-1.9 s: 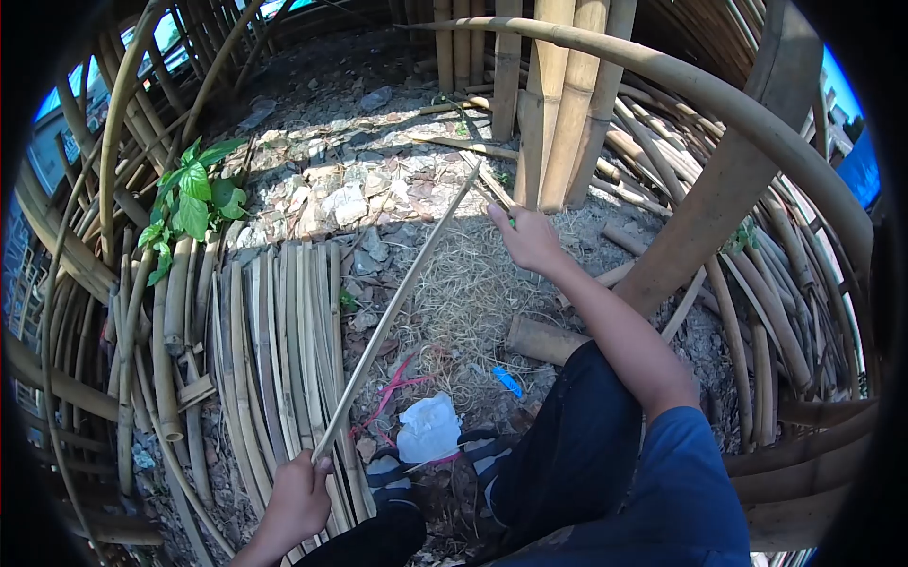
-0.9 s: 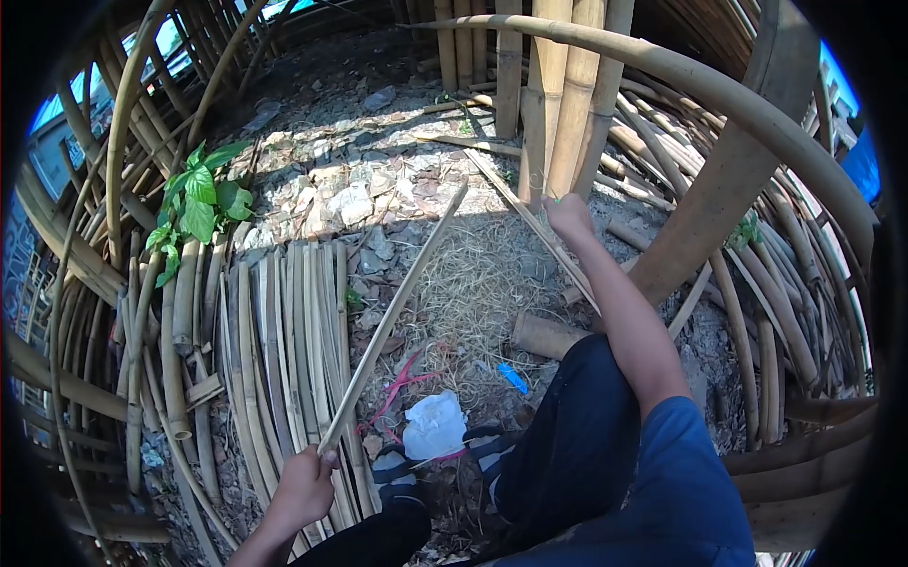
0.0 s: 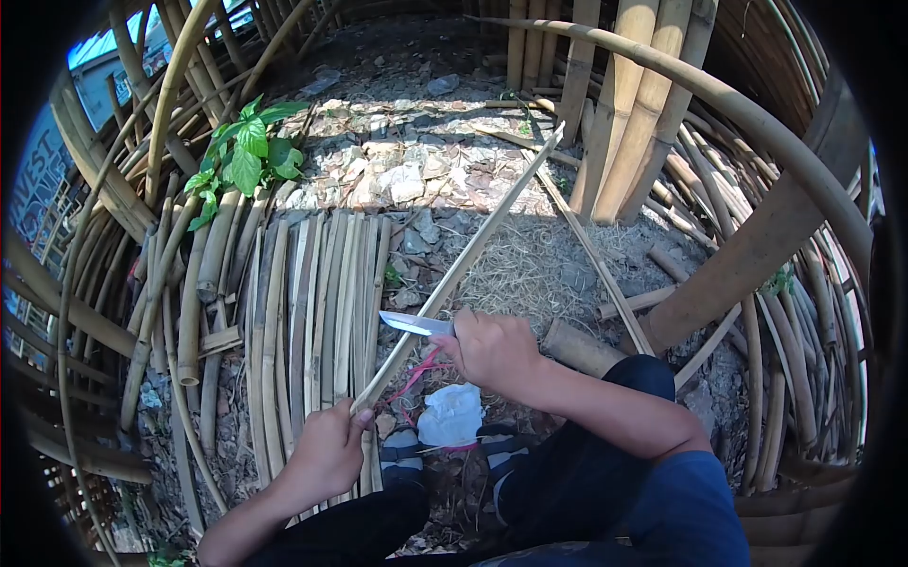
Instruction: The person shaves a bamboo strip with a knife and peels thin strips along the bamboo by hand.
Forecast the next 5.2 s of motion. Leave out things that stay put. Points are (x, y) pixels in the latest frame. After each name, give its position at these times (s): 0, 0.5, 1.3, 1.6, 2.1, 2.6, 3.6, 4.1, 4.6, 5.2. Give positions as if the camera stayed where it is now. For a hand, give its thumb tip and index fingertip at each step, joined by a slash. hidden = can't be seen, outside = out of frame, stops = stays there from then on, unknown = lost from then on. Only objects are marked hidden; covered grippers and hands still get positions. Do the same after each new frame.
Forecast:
flat bamboo strip: (458, 269) (469, 278) (479, 290) (475, 287) (459, 282) (467, 283) (474, 287) (473, 286) (481, 287) (471, 280)
knife with green handle: (443, 329) (512, 237) (560, 203) (565, 199) (617, 220) (538, 229) (555, 221) (570, 213) (578, 191) (621, 190)
left hand: (364, 410)/(360, 425) (366, 422)/(362, 439) (370, 434)/(359, 449) (372, 427)/(363, 444) (361, 427)/(355, 441) (361, 428)/(356, 445) (368, 431)/(360, 448) (365, 433)/(358, 448) (367, 438)/(360, 456) (360, 433)/(353, 450)
right hand: (435, 339)/(468, 334) (510, 248)/(532, 266) (568, 204)/(583, 230) (564, 198)/(583, 217) (621, 217)/(627, 239) (539, 218)/(559, 226) (554, 222)/(563, 229) (572, 216)/(575, 227) (572, 200)/(580, 213) (621, 189)/(626, 214)

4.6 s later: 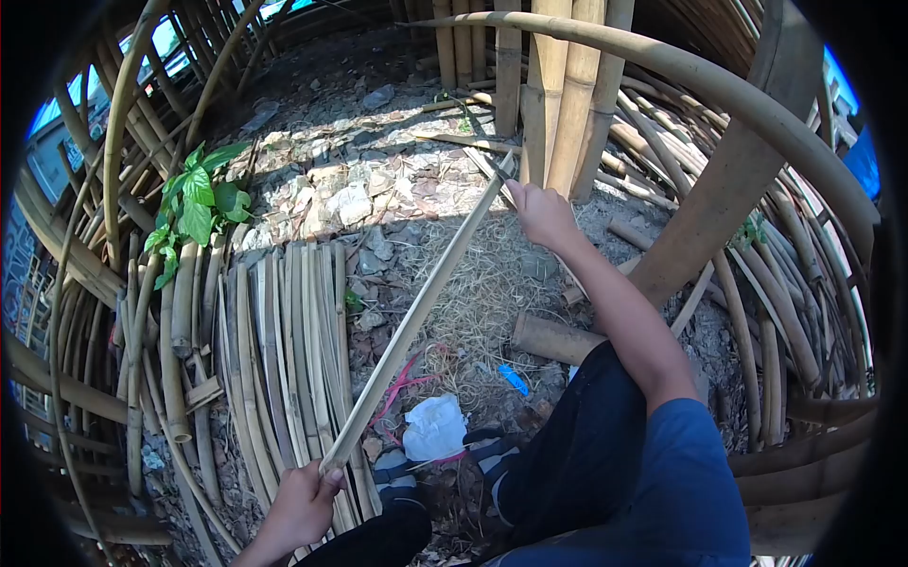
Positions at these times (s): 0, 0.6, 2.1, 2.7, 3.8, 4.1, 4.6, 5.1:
flat bamboo strip: (421, 303) (411, 297) (418, 302) (407, 297) (416, 292) (408, 297) (403, 293) (390, 295)
knife with green handle: (509, 183) (559, 172) (378, 390) (443, 275) (359, 433) (361, 427) (357, 429) (361, 409)
left hand: (337, 470)/(336, 488) (331, 467)/(330, 482) (335, 443)/(341, 465) (325, 443)/(333, 470) (336, 441)/(341, 458) (332, 441)/(341, 457) (325, 438)/(336, 456) (323, 437)/(332, 459)
right hand: (503, 194)/(517, 205) (558, 171)/(570, 195) (375, 389)/(394, 418) (447, 279)/(460, 313) (359, 438)/(373, 456) (362, 430)/(380, 448) (357, 427)/(380, 455) (361, 413)/(382, 441)

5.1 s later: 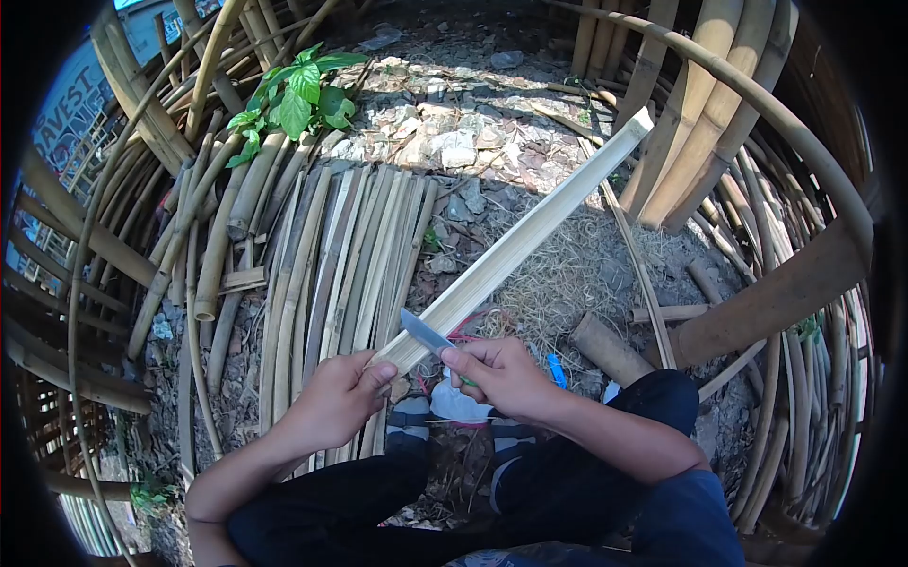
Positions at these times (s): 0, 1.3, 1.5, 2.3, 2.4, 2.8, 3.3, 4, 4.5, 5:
flat bamboo strip: (516, 245) (536, 255) (531, 258) (514, 249) stops
knife with green handle: (444, 349) (444, 358) (444, 358) (482, 325) (496, 315) (496, 306) (531, 273) (531, 273) (476, 330) (496, 310)
left hand: (391, 365)/(387, 390) (399, 373)/(398, 392) (400, 375)/(397, 393) (386, 371)/(386, 392) (381, 371)/(383, 393) (381, 371)/(382, 397) stops
right hand: (445, 352)/(451, 387) (445, 360)/(454, 392) (447, 360)/(458, 389) (477, 338)/(482, 364) (494, 318)/(494, 346) (499, 308)/(502, 347) (533, 274)/(531, 309) (532, 277)/(532, 311) (478, 333)/(491, 366) (497, 311)/(502, 346)

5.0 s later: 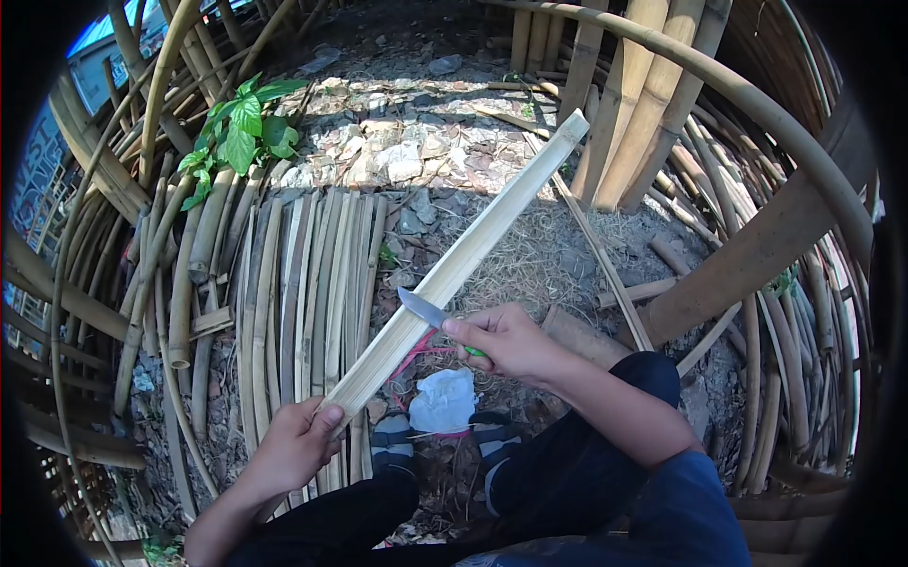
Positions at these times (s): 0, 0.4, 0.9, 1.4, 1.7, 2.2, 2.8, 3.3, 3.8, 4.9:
flat bamboo strip: (458, 264) (459, 261) (460, 261) (470, 262) (462, 266) (466, 263) (467, 267) (453, 246) (463, 245) (474, 251)
knife with green handle: (444, 322) (453, 311) (464, 289) (453, 319) (489, 266) (488, 272) (548, 207) (552, 208) (488, 238) (477, 269)
right hand: (444, 323)/(456, 356) (452, 312)/(463, 348) (466, 289)/(478, 320) (460, 304)/(474, 340) (490, 262)/(501, 299) (493, 267)/(503, 307) (548, 207)/(555, 242) (547, 196)/(534, 212) (492, 244)/(515, 256) (481, 270)/(505, 277)

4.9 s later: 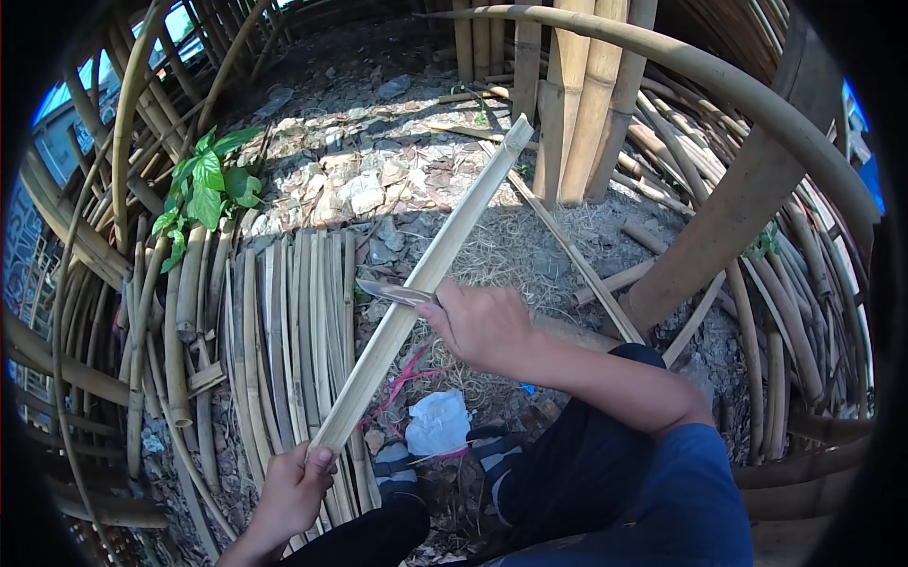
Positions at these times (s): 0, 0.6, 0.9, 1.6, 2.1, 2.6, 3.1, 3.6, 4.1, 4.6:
flat bamboo strip: (423, 281) (423, 285) (429, 298) (425, 285) (425, 294) (413, 283) (409, 283) (432, 257) (428, 255) (414, 279)
knife with green handle: (424, 299) (473, 231) (511, 192) (428, 312) (488, 224) (423, 300) (456, 240) (544, 187) (493, 215) (520, 185)
left hand: (326, 445)/(329, 470) (323, 450)/(330, 471) (332, 455)/(333, 481) (330, 441)/(334, 470) (331, 449)/(335, 470) (330, 436)/(324, 459) (328, 440)/(322, 460) (322, 445)/(313, 463) (318, 447)/(312, 455) (327, 441)/(317, 454)
right hand: (427, 300)/(455, 302) (469, 238)/(493, 246) (515, 194)/(532, 212) (429, 318)/(457, 316) (491, 232)/(513, 244) (425, 309)/(455, 312) (459, 248)/(484, 258) (539, 190)/(548, 214) (490, 227)/(508, 229) (526, 192)/(533, 217)

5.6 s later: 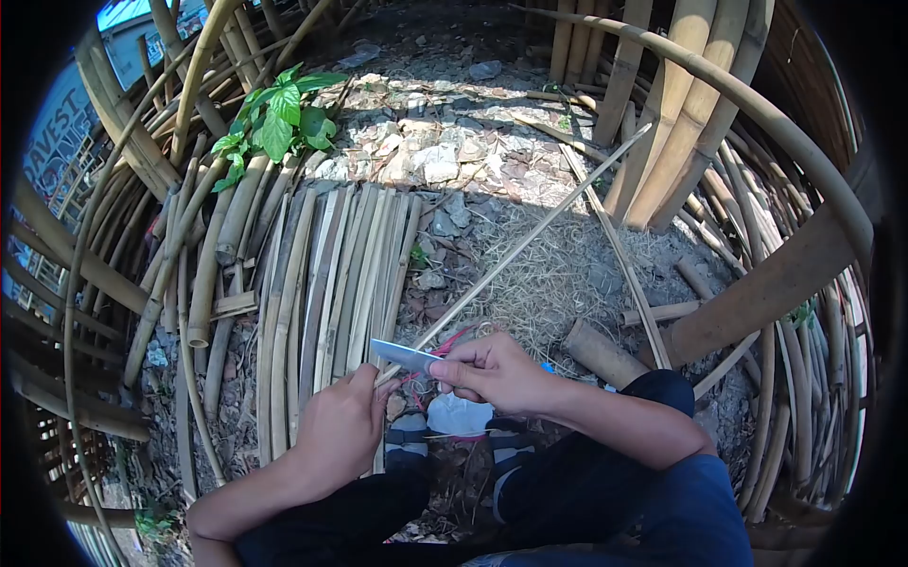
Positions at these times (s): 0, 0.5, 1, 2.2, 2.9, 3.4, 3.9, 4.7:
flat bamboo strip: (514, 254) (500, 245) (495, 239) (498, 251) (497, 243) (482, 232) (497, 240) (495, 244)
knife with green handle: (431, 366) (453, 340) (445, 336) (443, 335) (463, 317) (477, 289) (422, 356) (447, 325)
left hand: (386, 389)/(371, 384) (380, 381)/(363, 390) (377, 379)/(361, 390) (379, 384)/(367, 394) (375, 384)/(359, 397) (361, 386)/(351, 381) (373, 384)/(361, 379) (374, 383)/(361, 388)
right hand: (431, 368)/(437, 393) (453, 342)/(459, 364) (449, 334)/(449, 354) (447, 334)/(450, 358) (463, 317)/(470, 349) (476, 296)/(477, 324) (424, 355)/(435, 381) (448, 323)/(456, 350)

